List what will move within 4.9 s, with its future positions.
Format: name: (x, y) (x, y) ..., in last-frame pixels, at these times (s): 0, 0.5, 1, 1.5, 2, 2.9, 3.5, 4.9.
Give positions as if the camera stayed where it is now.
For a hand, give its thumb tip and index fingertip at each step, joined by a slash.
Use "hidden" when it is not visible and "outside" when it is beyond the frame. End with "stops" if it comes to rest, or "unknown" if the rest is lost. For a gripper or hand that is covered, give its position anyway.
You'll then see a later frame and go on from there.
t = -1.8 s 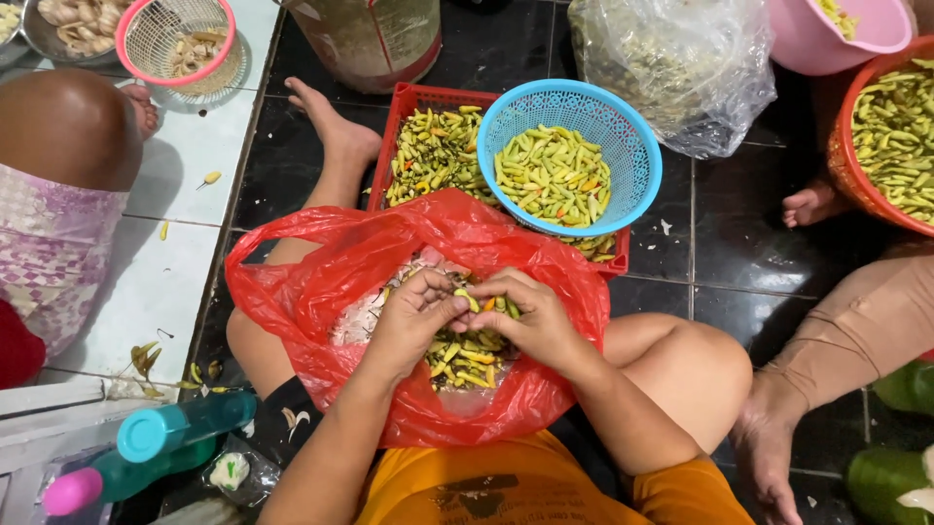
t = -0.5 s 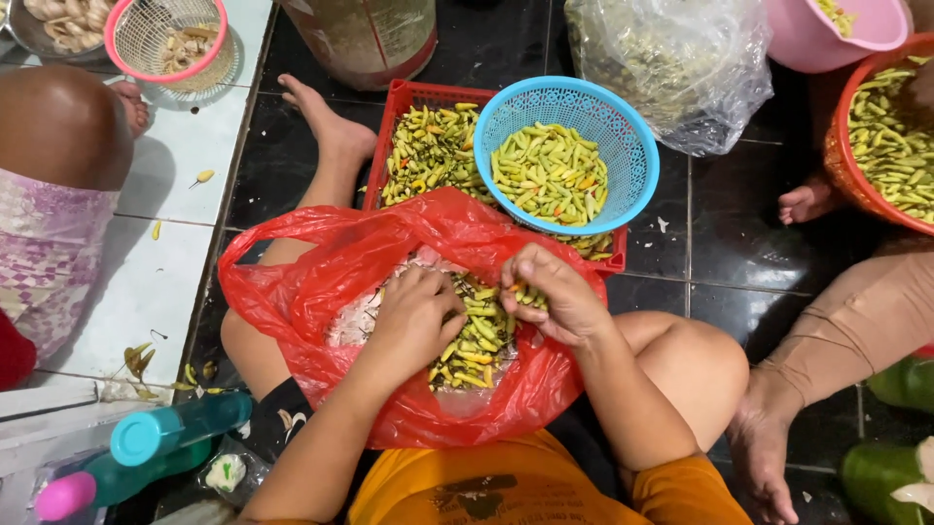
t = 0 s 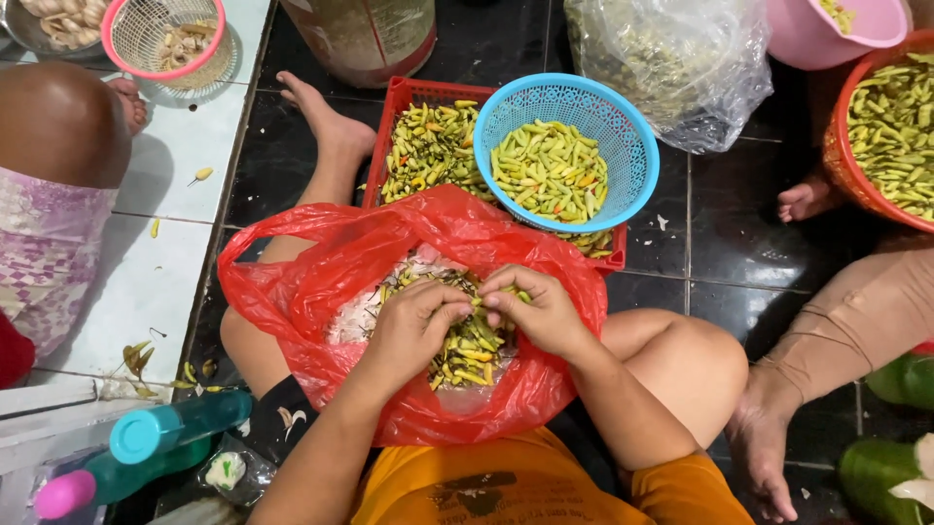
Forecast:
handful of green chili peppers: (515, 296) (505, 297) (505, 302) (527, 281) (510, 305) (519, 304) (533, 293) (477, 313)
left hand: (465, 307)/(467, 309) (475, 338)/(474, 346) (474, 322)/(475, 295) (464, 297)/(467, 284) (458, 304)/(448, 252) (475, 312)/(476, 301) (439, 298)/(442, 290) (457, 305)/(460, 307)
right hand: (489, 298)/(485, 295) (499, 283)/(493, 289) (501, 294)/(499, 291) (508, 288)/(507, 280) (480, 325)/(477, 294) (490, 314)/(487, 296) (530, 266)/(523, 271) (472, 331)/(477, 316)

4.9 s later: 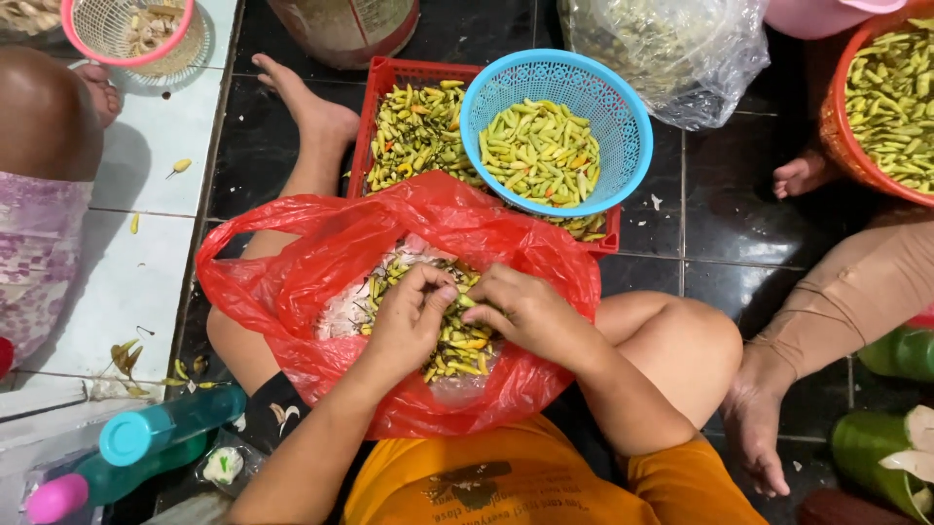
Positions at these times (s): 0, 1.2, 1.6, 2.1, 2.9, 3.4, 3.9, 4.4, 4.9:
handful of green chili peppers: (470, 299) (533, 260) (490, 295) (505, 291) (547, 254) (494, 293) (483, 305) (519, 266) (490, 282)
left hand: (449, 290)/(453, 293) (475, 304)/(471, 295) (461, 287)/(461, 287) (474, 304)/(472, 311) (486, 286)/(487, 279) (463, 295)/(463, 286) (453, 306)/(460, 306) (411, 285)/(429, 274) (443, 294)/(441, 291)
right hand: (466, 317)/(470, 302) (509, 271)/(505, 255) (470, 311)/(467, 291) (498, 302)/(493, 293) (524, 261)/(519, 246) (478, 298)/(478, 286) (472, 311)/(472, 300) (502, 276)/(490, 253) (456, 299)/(455, 275)

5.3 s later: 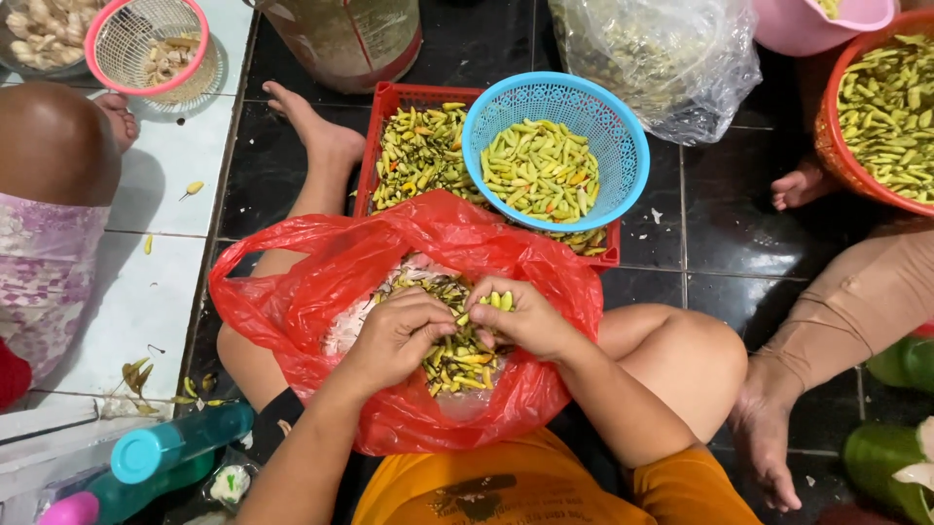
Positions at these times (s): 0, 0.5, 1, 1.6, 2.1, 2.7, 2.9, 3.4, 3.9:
handful of green chili peppers: (496, 302) (513, 291) (585, 183) hidden hidden hidden hidden hidden hidden
handful of yellow-green chili peppers: hidden hidden hidden (466, 303) (478, 316) (506, 286) (514, 283) (486, 311) (517, 278)
left hand: (454, 324)/(456, 332) (384, 306)/(391, 267) (437, 313)/(426, 306) (453, 294)/(454, 265) (465, 316)/(464, 333) (462, 314)/(464, 303) (466, 312)/(461, 302) (455, 316)/(455, 320) (454, 314)/(454, 296)
right hand: (470, 311)/(467, 308) (496, 279)/(492, 275) (557, 172)/(563, 172) (469, 321)/(457, 286) (485, 318)/(476, 307) (503, 295)/(498, 273) (498, 294)/(493, 273) (468, 323)/(463, 311) (517, 275)/(508, 266)

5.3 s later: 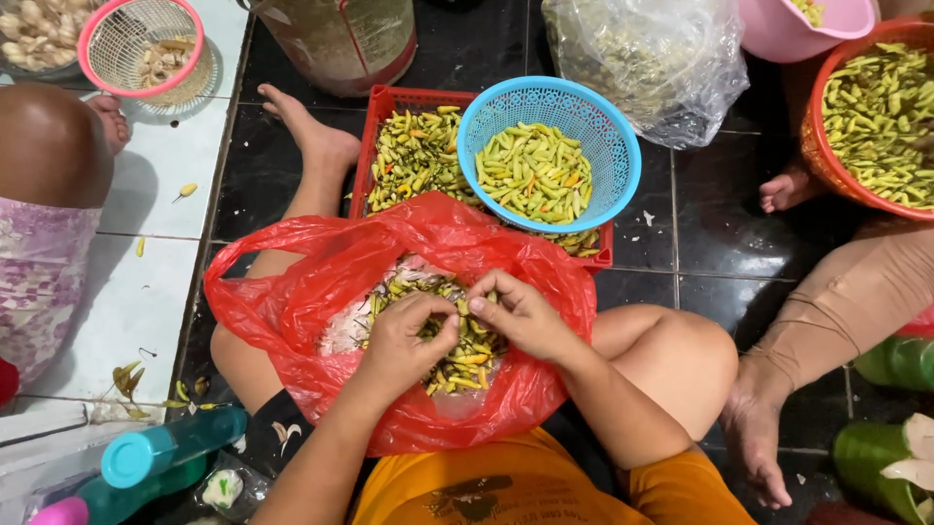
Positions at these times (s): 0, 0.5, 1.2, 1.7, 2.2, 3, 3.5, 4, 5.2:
handful of yellow-green chili peppers: (487, 299) (474, 293) (495, 306) (502, 311) (471, 316) (537, 294) (533, 276) hidden (474, 332)
left hand: (457, 318)/(455, 318) (457, 335)/(457, 335) (426, 336)/(422, 314) (428, 322)/(434, 308) (450, 323)/(456, 318) (464, 302)/(463, 290) (371, 277)/(371, 267) (114, 344)/(101, 333) (466, 344)/(466, 351)
right hand: (474, 304)/(469, 299) (481, 287)/(475, 285) (471, 316)/(466, 304) (473, 321)/(473, 301) (468, 321)/(463, 310) (530, 265)/(524, 263) (514, 276)/(506, 271) (480, 302)/(482, 296) (472, 315)/(467, 324)

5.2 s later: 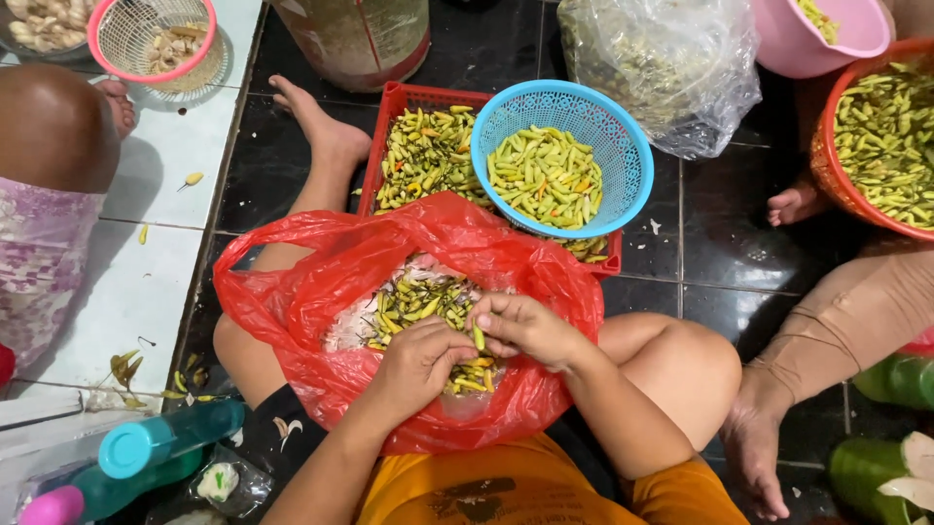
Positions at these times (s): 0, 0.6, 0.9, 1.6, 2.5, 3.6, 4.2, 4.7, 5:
handful of yellow-green chili peppers: (480, 334) (511, 302) (509, 291) (490, 315) (487, 331) (505, 294) (492, 306) (493, 314) (496, 316)
left hand: (473, 346)/(473, 353) (442, 297)/(434, 286) (441, 294)/(439, 288) (449, 322)/(457, 323) (456, 332)/(458, 338) (411, 291)/(411, 286) (413, 289)/(411, 288) (450, 313)/(450, 306) (433, 313)/(442, 318)
right hand: (479, 318)/(473, 326) (504, 278)/(502, 281) (484, 299)/(480, 281) (473, 323)/(472, 310) (464, 339)/(464, 332) (489, 299)/(492, 289) (467, 313)/(466, 298) (464, 317)/(460, 301) (472, 320)/(464, 307)

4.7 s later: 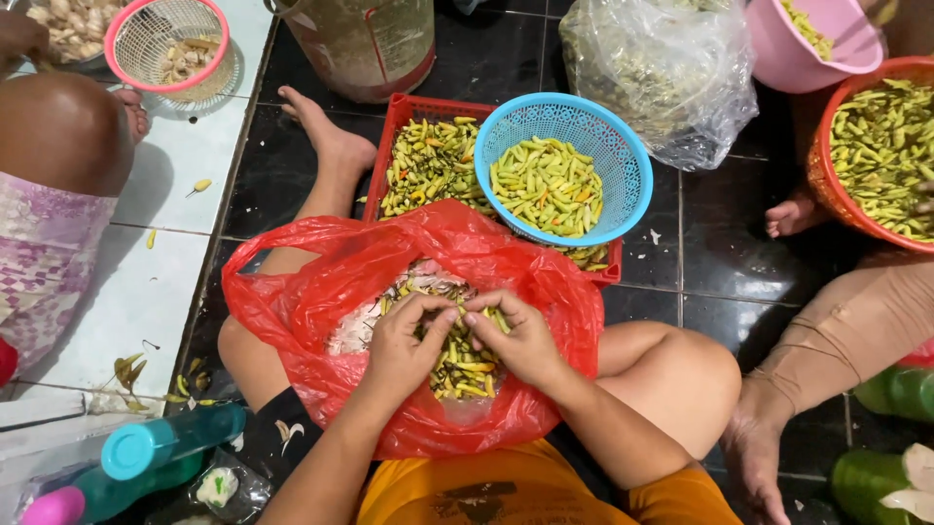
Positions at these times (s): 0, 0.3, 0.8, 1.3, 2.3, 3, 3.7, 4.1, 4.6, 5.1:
handful of yellow-green chili peppers: (495, 318) (498, 319) (504, 314) (492, 319) (498, 329) (524, 305) (493, 317) (495, 317) (490, 334) (535, 303)
left hand: (453, 315)/(453, 309) (436, 316)/(445, 320) (401, 310)/(410, 304) (412, 319)/(401, 268) (463, 338)/(468, 336) (475, 369)/(471, 363) (470, 333)/(459, 319) (475, 337)/(468, 348) (481, 347)/(476, 353) (479, 351)/(478, 344)
right hand: (466, 320)/(463, 305) (474, 324)/(467, 310) (498, 286)/(494, 298) (479, 306)/(474, 302) (486, 307)/(481, 306) (512, 292)/(507, 281) (480, 331)/(472, 321) (488, 317)/(478, 317) (486, 305)/(481, 330) (527, 273)/(525, 287)

